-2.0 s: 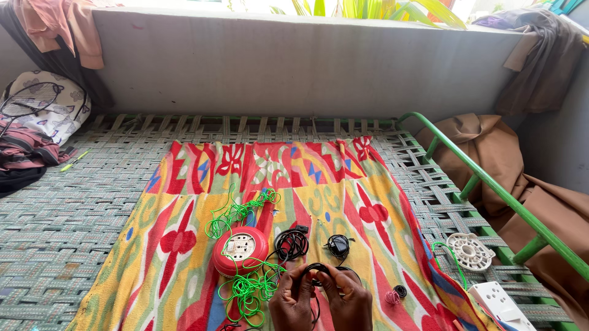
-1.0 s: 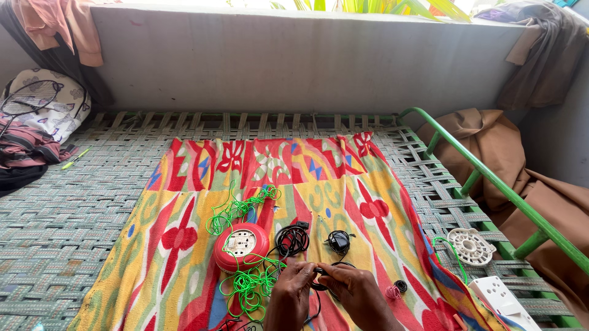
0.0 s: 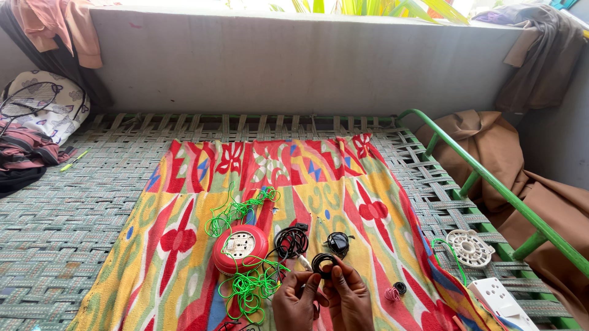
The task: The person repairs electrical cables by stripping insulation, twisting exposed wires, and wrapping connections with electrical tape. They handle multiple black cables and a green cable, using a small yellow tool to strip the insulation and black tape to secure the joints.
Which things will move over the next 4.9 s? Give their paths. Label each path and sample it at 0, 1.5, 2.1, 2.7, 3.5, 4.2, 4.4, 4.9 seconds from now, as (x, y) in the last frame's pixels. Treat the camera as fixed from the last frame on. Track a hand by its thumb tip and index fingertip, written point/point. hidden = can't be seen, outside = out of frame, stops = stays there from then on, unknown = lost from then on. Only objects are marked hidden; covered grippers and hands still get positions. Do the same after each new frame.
black cable with white plug: (324, 266) (307, 267) (311, 265) (301, 287) (302, 292) (309, 285) (312, 280) (312, 276)
left hand: (317, 276)/(316, 280) (300, 270)/(298, 257) (298, 269)/(301, 257) (292, 290)/(299, 276) (293, 285)/(294, 282) (298, 277)/(301, 284) (299, 280)/(301, 280) (310, 278)/(313, 276)
right hand: (338, 269)/(333, 259) (310, 267)/(307, 259) (317, 267)/(316, 254) (304, 286)/(303, 275) (304, 294)/(300, 288) (316, 280)/(312, 276) (320, 276)/(316, 272) (324, 279)/(317, 274)

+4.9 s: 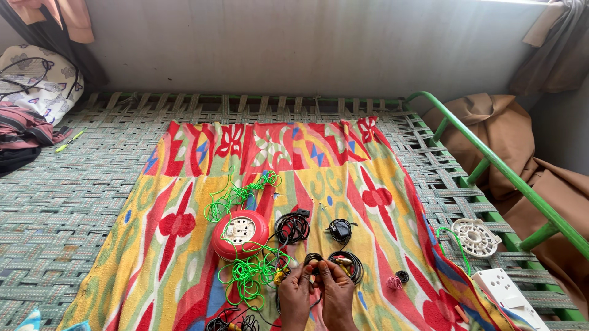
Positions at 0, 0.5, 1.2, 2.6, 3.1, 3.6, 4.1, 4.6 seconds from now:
left hand: (311, 265)/(314, 263) (299, 269)/(304, 263) (307, 260)/(307, 258) (307, 267)/(305, 250) (300, 272)/(305, 254) (303, 264)/(304, 263) (301, 264)/(298, 259) (305, 266)/(304, 265)

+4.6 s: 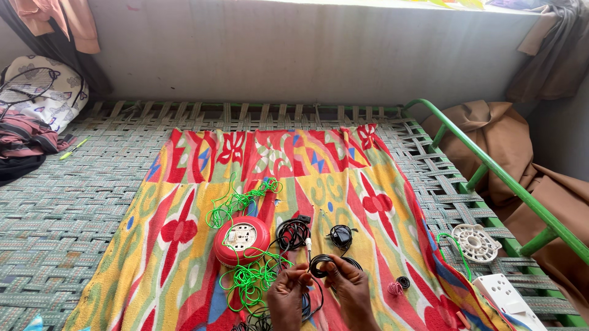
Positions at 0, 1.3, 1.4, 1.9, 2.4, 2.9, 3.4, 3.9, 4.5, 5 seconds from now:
black cable with white plug: (320, 266) (310, 273) (306, 276) (306, 273) (297, 283) (300, 274) (299, 279) (303, 269) (295, 273) (301, 273)
left hand: (306, 272)/(306, 271) (305, 274)/(304, 268) (301, 275)/(301, 270) (297, 273)/(299, 259) (291, 280)/(297, 266) (290, 269)/(294, 260) (292, 275)/(298, 267) (293, 271)/(291, 271) (285, 268)/(286, 258) (294, 272)/(293, 257)
right hand: (332, 267)/(326, 258) (322, 270)/(316, 265) (315, 273)/(311, 266) (313, 271)/(309, 261) (302, 284)/(296, 272) (309, 271)/(305, 262) (305, 276)/(299, 269) (316, 267)/(311, 261) (309, 276)/(304, 271) (312, 269)/(306, 263)

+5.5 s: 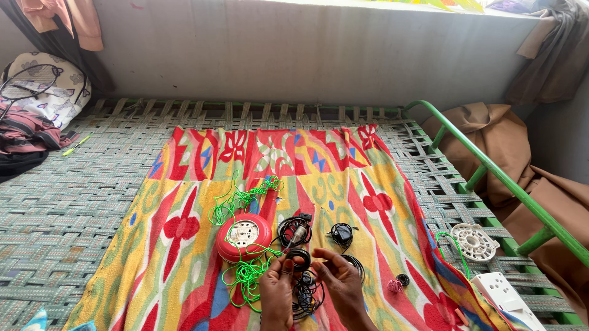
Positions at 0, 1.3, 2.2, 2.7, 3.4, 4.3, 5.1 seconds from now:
black cable with white plug: (297, 260) (285, 256) (264, 319) (250, 319) (227, 320) stops
black cable with yellow plug: (306, 294) (302, 297) (312, 289) (305, 290) (291, 293) (302, 265) (311, 253)
left hand: (289, 259)/(297, 254) (275, 257)/(284, 256) (250, 310)/(246, 308) unknown
right hand: (315, 265)/(314, 252) (305, 307)/(293, 285) (344, 248)/(332, 252) (331, 252)/(318, 257) (290, 316)/(282, 306) (373, 239)/(362, 237) (336, 260)/(334, 255)

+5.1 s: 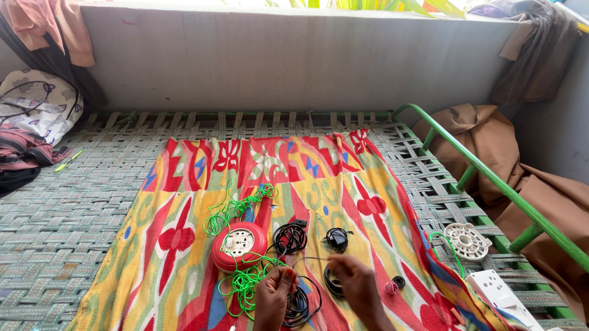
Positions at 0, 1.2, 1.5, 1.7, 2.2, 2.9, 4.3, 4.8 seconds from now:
black cable with yellow plug: (304, 262) (310, 284) (317, 281) (315, 282) (312, 285) (315, 283) (318, 276) (314, 274)
left hand: (291, 269)/(297, 279) (310, 280)/(310, 292) (309, 280)/(313, 282) (308, 279)/(313, 280) (307, 279)/(311, 280) (306, 279)/(310, 279) (310, 288)/(313, 279) (311, 281)/(312, 277)
right hand: (332, 267)/(330, 262) (315, 291)/(312, 280) (322, 279)/(321, 278) (320, 282)/(317, 281) (316, 285)/(312, 283) (323, 279)/(318, 282) (334, 272)/(331, 271) (321, 280)/(319, 279)

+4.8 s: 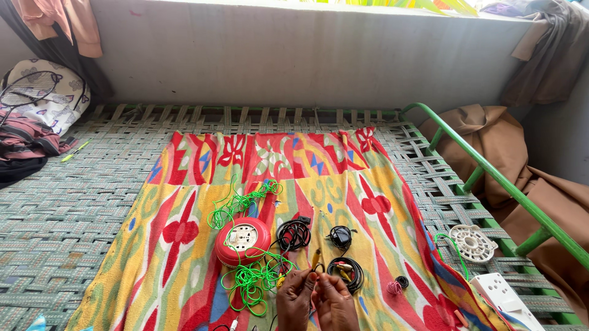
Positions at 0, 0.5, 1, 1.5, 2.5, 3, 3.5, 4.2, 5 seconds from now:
black cable with yellow plug: (318, 269) (317, 277) (319, 274) (318, 276) (321, 276) (318, 287) (327, 280) (317, 273) (322, 281)
left hand: (315, 276)/(316, 272) (313, 277)/(314, 280) (313, 276)/(319, 279) (312, 279)/(315, 278) (313, 278)/(316, 273) (314, 280)/(316, 276) (312, 283)/(316, 287) (313, 277)/(311, 277) (317, 284)/(315, 283)
right hand: (325, 276)/(322, 275) (321, 278)/(316, 275) (324, 273)/(321, 268) (323, 276)/(323, 274) (330, 275)/(327, 269) (323, 283)/(318, 282) (337, 273)/(333, 273) (330, 279)/(326, 276) (327, 280)/(323, 279)

